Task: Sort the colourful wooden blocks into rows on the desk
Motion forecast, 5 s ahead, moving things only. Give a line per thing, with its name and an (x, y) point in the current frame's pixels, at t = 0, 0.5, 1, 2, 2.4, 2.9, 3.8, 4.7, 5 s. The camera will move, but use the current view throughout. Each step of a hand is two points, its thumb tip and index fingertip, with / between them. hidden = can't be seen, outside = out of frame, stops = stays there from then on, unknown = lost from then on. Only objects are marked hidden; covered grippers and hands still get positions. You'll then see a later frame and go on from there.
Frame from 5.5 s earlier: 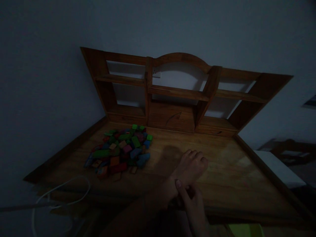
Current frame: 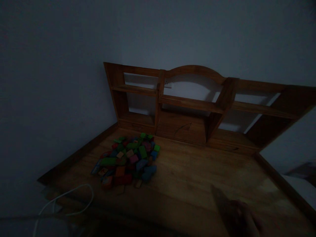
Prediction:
red rectangular block: (123, 180) (123, 180) (126, 182) hidden hidden (186, 206) (189, 204) stops
orange picture block: hidden hidden hidden hidden (174, 182) (187, 183) (190, 176) stops
orange cube: (120, 171) (120, 171) (125, 171) (146, 170) (171, 170) (183, 172) stops
blue triangular block: hidden hidden hidden hidden hidden (196, 181) (201, 172) stops
blue semicircle block: (149, 172) (149, 172) (149, 172) (149, 172) (149, 172) (149, 172) (149, 172) (157, 161) (161, 163)
pale blue rounded block: (141, 165) (141, 165) (141, 165) (141, 165) (141, 165) (141, 165) (141, 165) (141, 165) (163, 161)

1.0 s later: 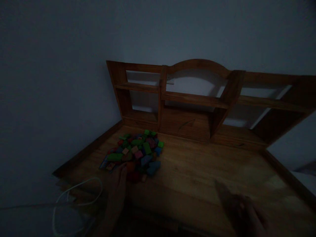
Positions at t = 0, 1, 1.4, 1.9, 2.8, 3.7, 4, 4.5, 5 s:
red rectangular block: (132, 176) hidden hidden (191, 199) (193, 198) stops
orange picture block: hidden hidden (178, 176) (191, 177) (194, 170) stops
orange cube: (130, 167) (151, 165) (176, 166) (187, 167) stops
blue triangular block: hidden hidden hidden (200, 175) (205, 166) stops
blue semicircle block: (154, 167) (154, 167) (154, 167) (154, 167) (154, 167) (161, 156) (165, 158) (169, 161) hidden
pale blue rounded block: (146, 160) (146, 160) (146, 160) (146, 160) (146, 160) (146, 160) (167, 157) (172, 159) (176, 160)
left hand: (125, 168)/(127, 164) (146, 172)/(145, 167) unknown
right hand: (241, 201)/(236, 198) (156, 171)/(157, 162) (183, 179)/(178, 164) (199, 180)/(195, 167) (212, 187)/(208, 179) (211, 188)/(207, 180) (210, 187)/(206, 183) (210, 187)/(206, 185) (210, 188)/(205, 186)

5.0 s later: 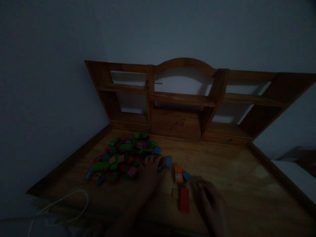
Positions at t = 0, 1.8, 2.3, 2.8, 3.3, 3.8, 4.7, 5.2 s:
red rectangular block: (184, 199) (190, 201) (186, 191) stops
long green block: (100, 166) (98, 165) (105, 165) (109, 169) (113, 173) (121, 178) hidden hidden
left hand: (164, 169)/(163, 158) (123, 169)/(121, 160) (108, 169)/(101, 159) unknown
right hand: (200, 187)/(197, 185) (195, 201)/(194, 217) (196, 199)/(192, 208) (194, 199)/(191, 209) stops

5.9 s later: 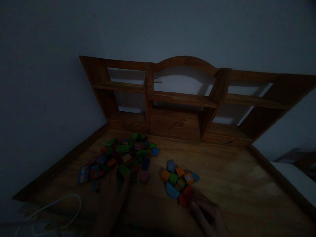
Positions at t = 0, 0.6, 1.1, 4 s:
long green block: (120, 181) (136, 191) (151, 201) (174, 201)
pink block: (143, 176) (148, 176) (159, 174) (167, 156)
green rectangular block: (124, 170) (138, 184) (156, 186) (172, 167)
dark red block: (136, 169) (143, 170) (151, 170) (162, 164)
dark blue block: (146, 163) (146, 163) (146, 163) (152, 158)
left hand: (125, 179)/(124, 169) (132, 181)/(136, 173) (149, 178)/(154, 171) (143, 162)/(141, 154)

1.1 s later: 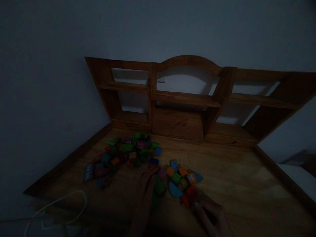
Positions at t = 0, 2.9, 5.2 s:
long green block: (155, 199) (177, 201) (177, 201)
pink block: (161, 173) (170, 156) (170, 156)
green rectangular block: (159, 185) (175, 167) (175, 167)
dark red block: (154, 169) (165, 163) (165, 163)
green rectangular block: (146, 152) (149, 155) (167, 180)
dark blue block: (154, 161) (155, 157) (160, 175)
left hand: (152, 177)/(157, 170) (146, 161)/(144, 153) (131, 165)/(124, 157)

